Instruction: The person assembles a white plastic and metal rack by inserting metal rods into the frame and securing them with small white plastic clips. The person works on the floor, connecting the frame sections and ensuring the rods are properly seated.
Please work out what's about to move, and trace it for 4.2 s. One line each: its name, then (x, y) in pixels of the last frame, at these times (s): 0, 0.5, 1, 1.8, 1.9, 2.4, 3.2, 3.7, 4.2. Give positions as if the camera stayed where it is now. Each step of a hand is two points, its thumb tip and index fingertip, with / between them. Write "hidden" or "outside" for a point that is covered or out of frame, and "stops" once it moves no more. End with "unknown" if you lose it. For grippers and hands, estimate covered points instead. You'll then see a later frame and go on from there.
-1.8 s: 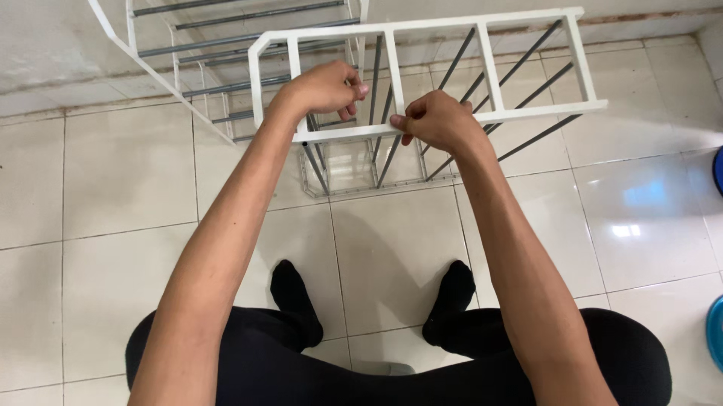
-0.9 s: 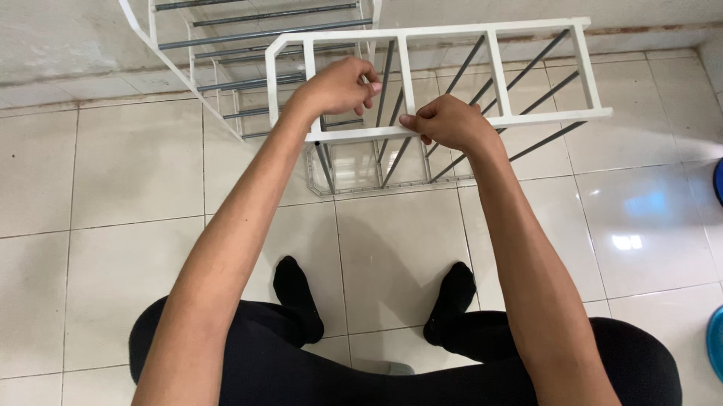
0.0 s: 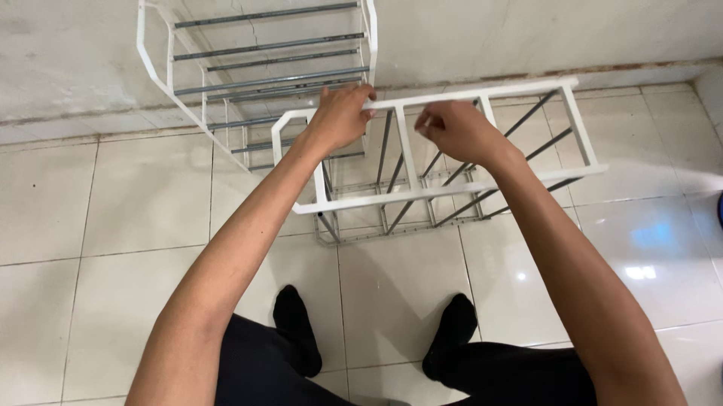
left hand: (373, 113)/(373, 102) (377, 112)/(372, 110) (379, 110)/(372, 109) (380, 116)/(381, 109) (386, 117)/(390, 108) (393, 123)/(391, 114) (392, 120)/(395, 118) (393, 115)/(399, 114) (390, 125)/(394, 110)
right hand: (424, 133)/(420, 131) (393, 127)/(394, 106) (391, 122)/(395, 111) (424, 110)/(424, 103) (420, 106)/(427, 111) (404, 114)/(413, 116) (406, 111)/(415, 114) (405, 110)/(415, 112) (404, 111)/(416, 119)

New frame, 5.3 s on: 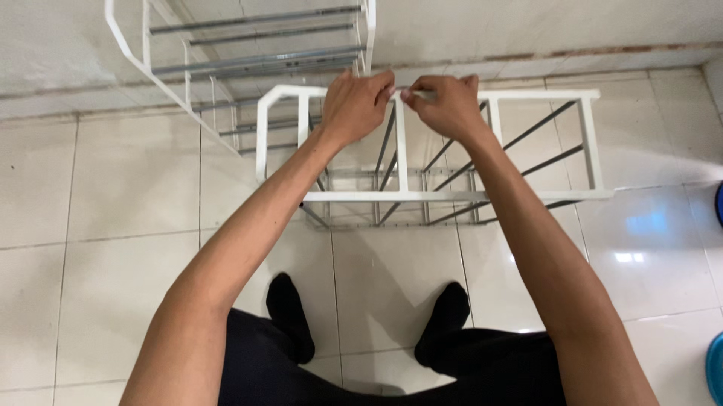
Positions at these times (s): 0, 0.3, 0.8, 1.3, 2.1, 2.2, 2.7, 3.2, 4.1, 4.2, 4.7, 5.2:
white plastic rack with gray metal rods: (435, 156) (428, 161) (436, 156) (434, 154) (467, 144) (471, 143) (496, 129) (490, 127) stops
left hand: (389, 90)/(387, 99) (382, 91)/(384, 93) (347, 104)/(358, 90) (344, 99)/(354, 89) (362, 99)/(384, 80) (368, 97)/(389, 80) (374, 126)/(378, 106) (366, 165)/(376, 137) (361, 157)/(386, 141) stops
right hand: (401, 100)/(410, 100) (408, 101)/(419, 88) (405, 95)/(394, 119) (403, 89)/(390, 103) (436, 143)/(451, 98) (446, 146)/(455, 97) (471, 118)/(477, 74) (432, 150)/(429, 151) (380, 160)/(378, 154) stops

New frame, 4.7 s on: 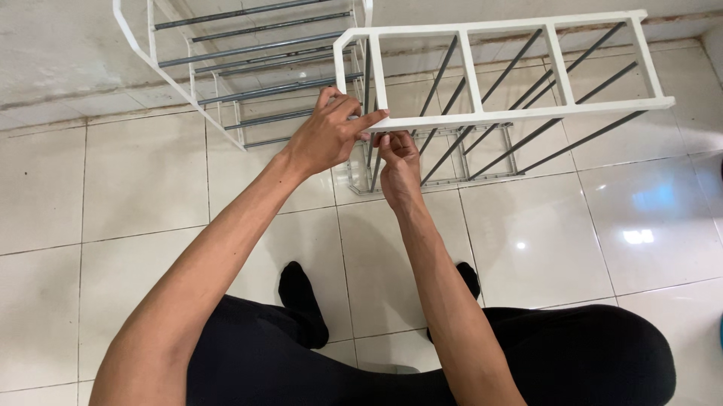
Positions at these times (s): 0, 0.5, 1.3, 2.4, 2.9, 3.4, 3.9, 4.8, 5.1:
left hand: (364, 133)/(391, 115) (365, 132)/(392, 116) (364, 132)/(389, 118) (363, 132)/(392, 119) (364, 134)/(391, 122) (359, 137)/(389, 123) (369, 141)/(392, 121) (364, 137)/(362, 133) (366, 138)/(363, 138)

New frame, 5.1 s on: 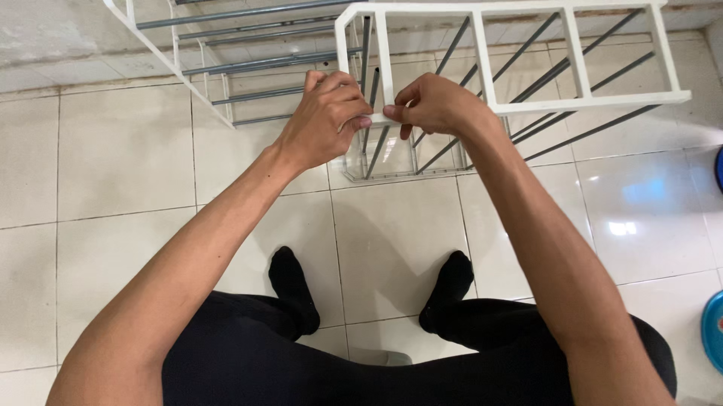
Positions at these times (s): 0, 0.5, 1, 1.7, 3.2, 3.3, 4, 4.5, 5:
white plastic rack with gray metal rods: (497, 79) (499, 73) (506, 84) (503, 84) (502, 87) (505, 85) (518, 83) (515, 74) (515, 70)
left hand: (371, 122)/(367, 122) (369, 117)/(370, 115) (352, 86)/(358, 75) (371, 92)/(375, 81) (364, 90)/(370, 84) (364, 82)/(371, 73) (348, 87)/(348, 60) (399, 105)/(423, 85) (405, 95)/(418, 84)
right hand: (386, 113)/(399, 121) (379, 107)/(398, 123) (386, 79)/(390, 73) (396, 80)/(387, 81) (383, 99)/(388, 97) (384, 97)/(389, 94) (410, 112)/(420, 111) (429, 125)/(435, 120) (413, 124)/(432, 110)

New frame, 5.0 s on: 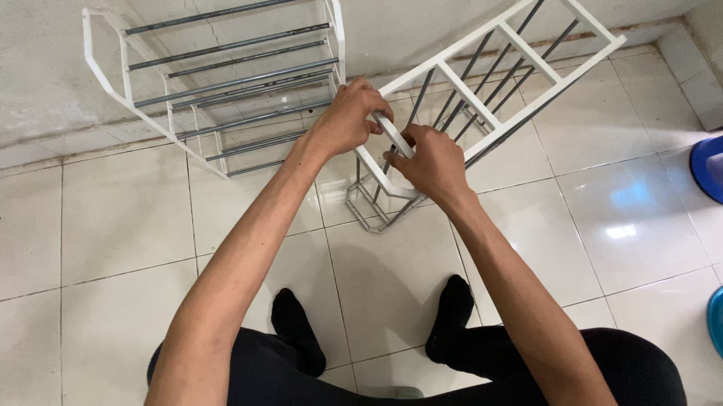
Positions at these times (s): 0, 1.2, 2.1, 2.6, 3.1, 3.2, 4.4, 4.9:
left hand: (379, 135)/(389, 125) (378, 130)/(389, 117) (380, 128)/(388, 117) (379, 128)/(387, 116) (379, 128)/(386, 116) (380, 127)/(387, 116) (371, 92)/(369, 115) (377, 95)/(375, 119)
right hand: (388, 161)/(404, 146) (388, 152)/(402, 145) (391, 148)/(399, 148) (390, 148)/(399, 146) (390, 149)/(399, 147) (390, 149)/(399, 147) (397, 129)/(391, 148) (390, 129)/(386, 157)

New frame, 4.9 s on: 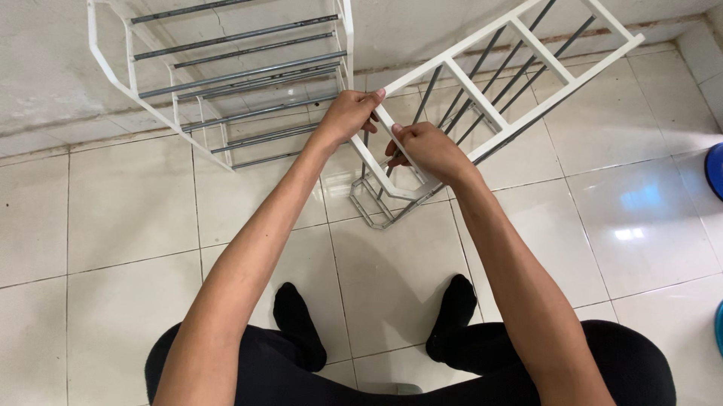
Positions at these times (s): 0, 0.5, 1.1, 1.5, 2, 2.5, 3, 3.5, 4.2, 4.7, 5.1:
white plastic rack with gray metal rods: (481, 107) (481, 107) (484, 104) (472, 119) (477, 116) (482, 125) (479, 125) (479, 127) (482, 120) stops
left hand: (383, 90)/(381, 114) (382, 87)/(381, 111) (378, 97)/(372, 96) (366, 103)/(364, 100) (359, 100)/(361, 104) (364, 91)/(368, 108) (363, 91)/(366, 110) (367, 89)/(358, 102) (379, 88)/(366, 107) stops
right hand: (395, 125)/(391, 153) (395, 122)/(390, 151) (393, 119)/(387, 143) (379, 127)/(387, 147) (379, 93)/(377, 92) (379, 93)/(378, 93) (378, 94)/(375, 92) (434, 102)/(445, 66) (455, 82)/(437, 116) stops

